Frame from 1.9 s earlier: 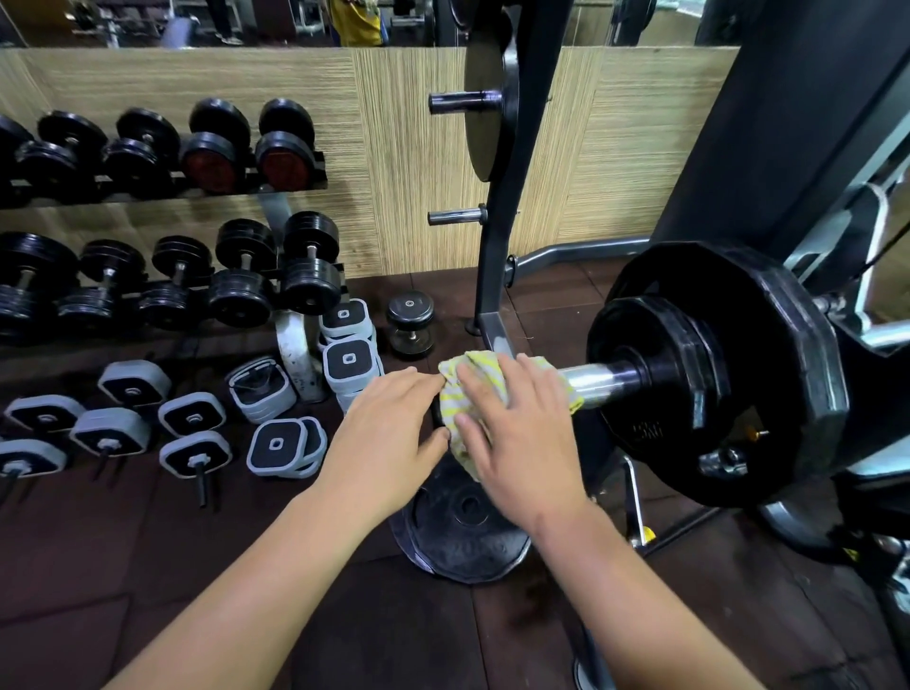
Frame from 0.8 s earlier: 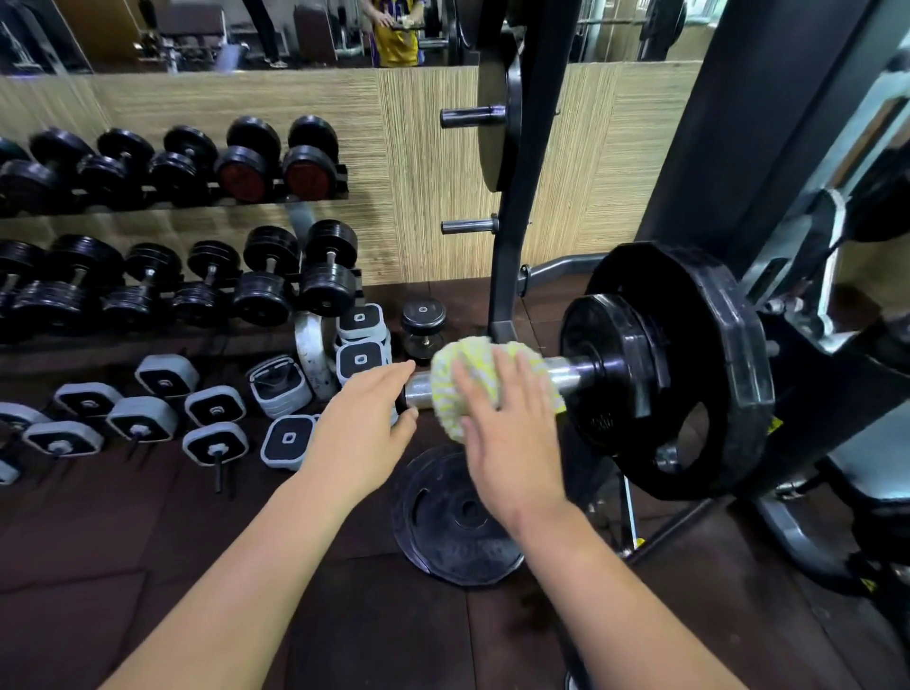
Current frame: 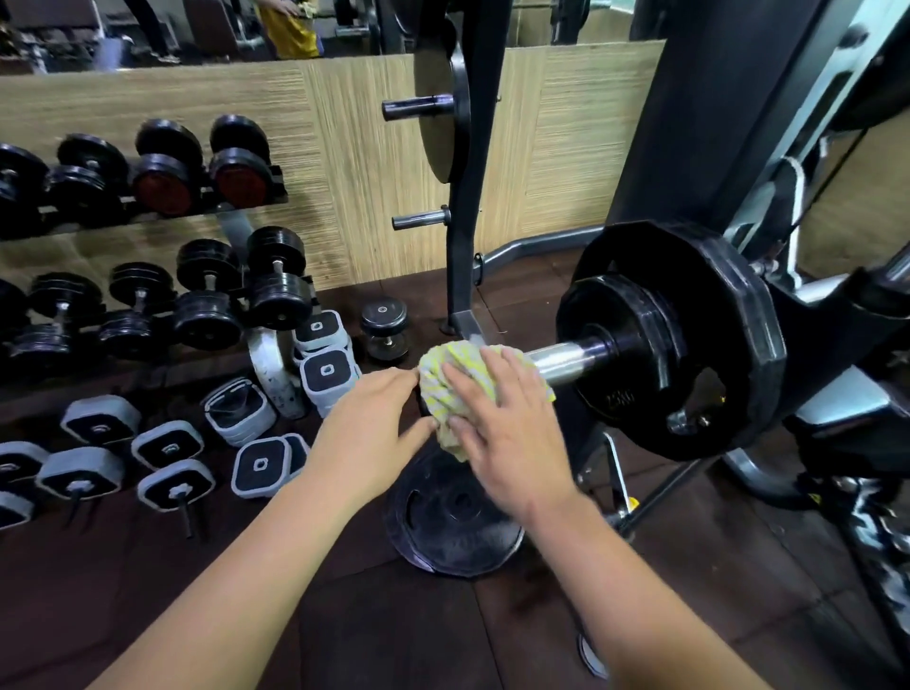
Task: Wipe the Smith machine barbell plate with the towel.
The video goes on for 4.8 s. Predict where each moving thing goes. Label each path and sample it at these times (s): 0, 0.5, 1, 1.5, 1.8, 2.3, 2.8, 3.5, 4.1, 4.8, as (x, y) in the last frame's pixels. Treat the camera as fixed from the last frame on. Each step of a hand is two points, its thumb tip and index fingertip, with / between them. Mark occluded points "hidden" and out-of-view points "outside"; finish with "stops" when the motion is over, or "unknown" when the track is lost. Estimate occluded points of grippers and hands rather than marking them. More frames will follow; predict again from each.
yellow and white striped towel: (462, 384) (449, 387) (487, 377) (529, 366) (473, 383) (460, 384) (483, 376) (470, 380) (519, 391) (686, 443)
left hand: (436, 416)/(421, 373) (429, 412)/(424, 355) (438, 413)/(435, 358) (435, 414)/(434, 355) (437, 413)/(435, 354) (431, 413)/(426, 353) (433, 413)/(432, 353) (431, 417)/(432, 366) (442, 400)/(441, 338) (557, 448)/(553, 368)
right hand: (457, 413)/(452, 362) (444, 386)/(449, 359) (478, 394)/(487, 347) (515, 377)/(522, 339) (475, 393)/(477, 351) (458, 398)/(463, 356) (476, 394)/(485, 351) (484, 421)/(466, 369) (551, 410)/(530, 365) (726, 465)/(718, 409)

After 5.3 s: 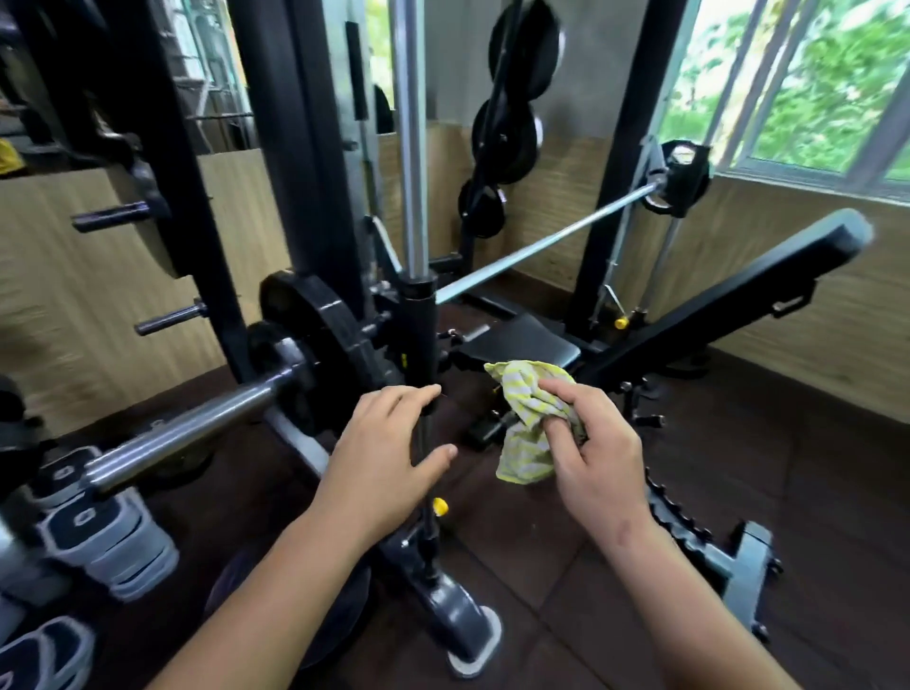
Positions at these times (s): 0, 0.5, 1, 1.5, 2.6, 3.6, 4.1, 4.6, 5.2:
yellow and white striped towel: (533, 415) (648, 389) (629, 351) (717, 308) (661, 243) (651, 200) (652, 199) (614, 203) (626, 196)
left hand: (462, 442)/(446, 378) (578, 401)/(567, 345) (562, 358)/(557, 310) (654, 328)/(644, 284) (628, 252)/(618, 227) (616, 208)/(610, 189) (621, 203)/(617, 186) (612, 203)/(608, 188) (609, 203)/(605, 189)
right hand: (561, 423)/(549, 385) (668, 398)/(663, 361) (650, 358)/(650, 327) (735, 315)/(735, 288) (670, 244)/(669, 225) (660, 200)/(661, 188) (659, 201)/(664, 186) (617, 210)/(619, 194) (626, 192)/(629, 186)

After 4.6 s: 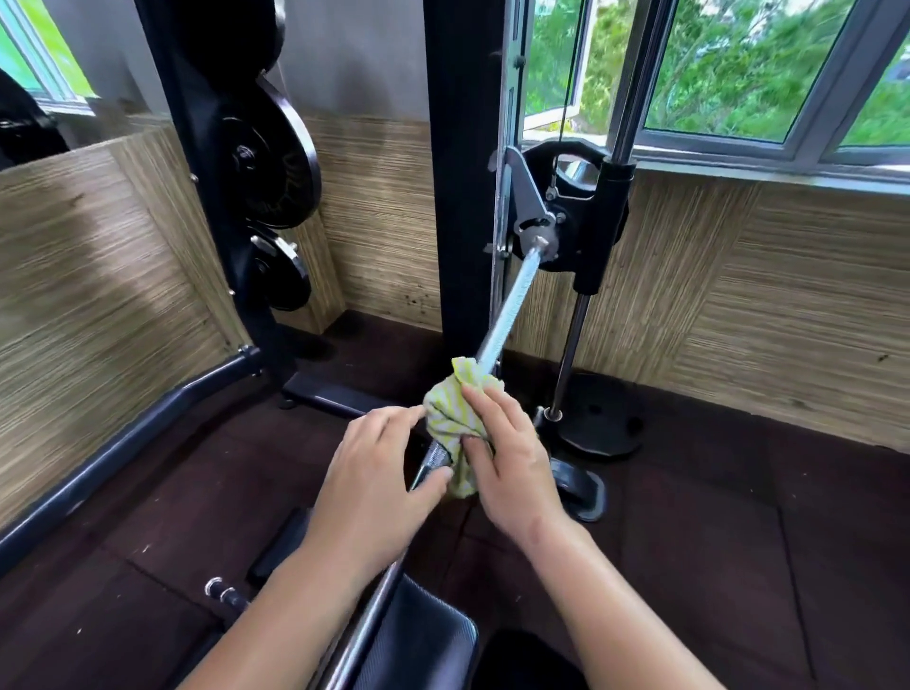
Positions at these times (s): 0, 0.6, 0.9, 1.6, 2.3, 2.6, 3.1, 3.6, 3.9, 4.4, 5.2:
yellow and white striped towel: (458, 415) (483, 339) (459, 385) (421, 458) (335, 656) (351, 636) outside outside hidden hidden hidden
left hand: (446, 467)/(426, 401) (438, 462)/(417, 398) (440, 474)/(417, 408) (433, 554)/(400, 478) outside/(281, 657) outside outside unknown
right hand: (471, 434)/(464, 384) (482, 335)/(484, 305) (461, 391)/(457, 356) (426, 483)/(422, 428) (350, 677)/(329, 611) (362, 648)/(346, 590) outside outside unknown

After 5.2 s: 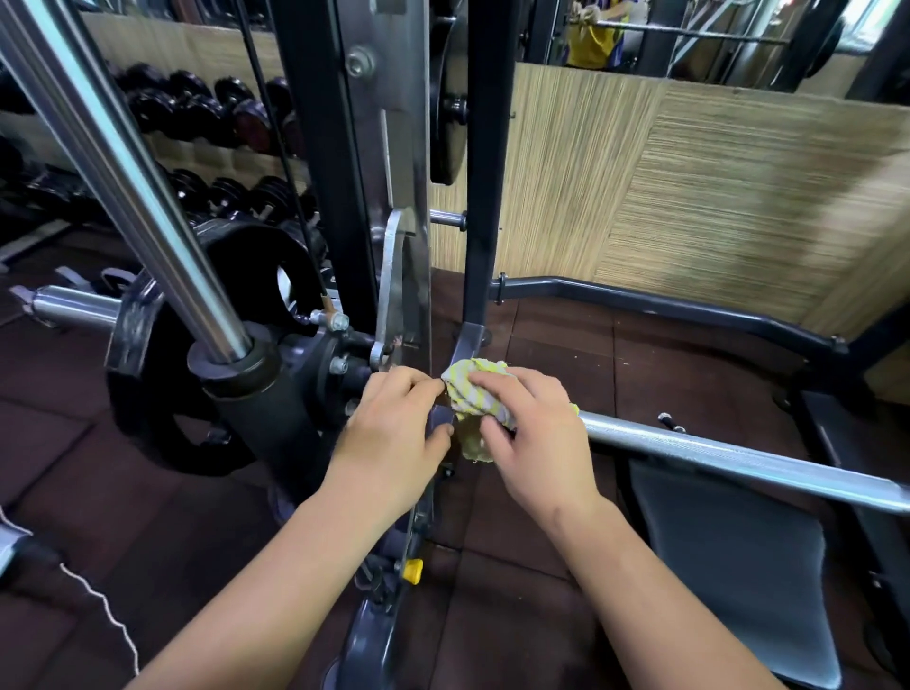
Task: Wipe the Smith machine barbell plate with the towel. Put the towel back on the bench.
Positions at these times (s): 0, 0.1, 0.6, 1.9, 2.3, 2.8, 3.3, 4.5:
yellow and white striped towel: (479, 400) (481, 405) (459, 464) outside outside outside outside outside
left hand: (446, 427)/(438, 389) (448, 429)/(439, 389) (422, 508)/(396, 447) outside outside outside outside outside
right hand: (490, 421)/(478, 375) (499, 426)/(484, 373) (473, 482)/(459, 412) outside outside outside outside outside

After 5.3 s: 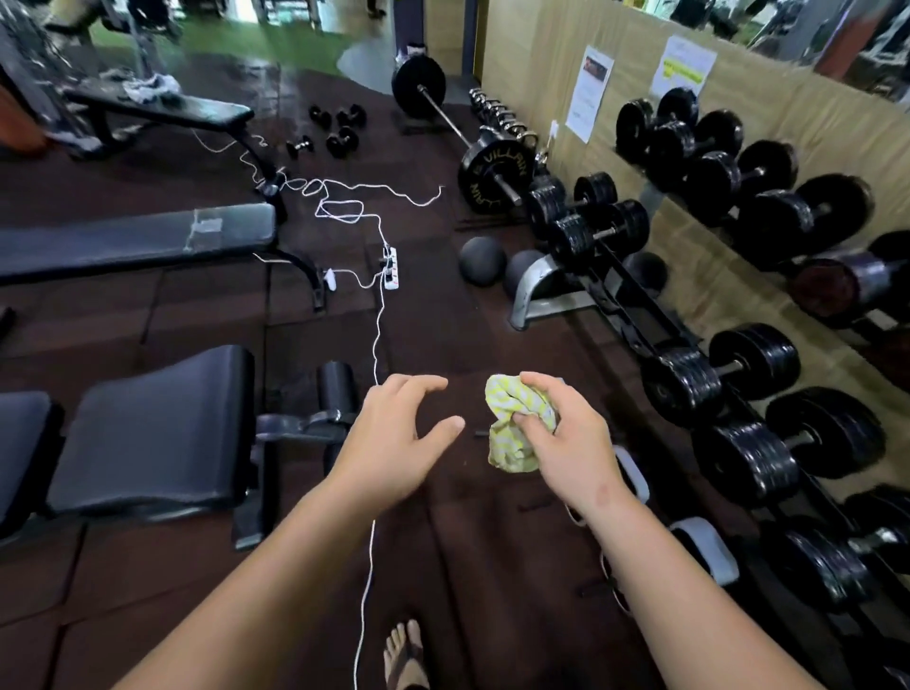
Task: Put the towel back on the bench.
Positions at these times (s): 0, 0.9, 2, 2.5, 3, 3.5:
yellow and white striped towel: (518, 418) (466, 196) (346, 111) (303, 100) (187, 120) (110, 135)
left hand: (457, 417)/(446, 380) (429, 184)/(417, 170) (319, 109)/(307, 103) (273, 102)/(257, 97) (158, 119)/(142, 118) (86, 131)/(72, 132)
right hand: (521, 416)/(521, 376) (466, 190)/(464, 169) (346, 110)/(342, 95) (298, 99)/(290, 87) (186, 119)/(174, 109) (109, 134)/(99, 126)

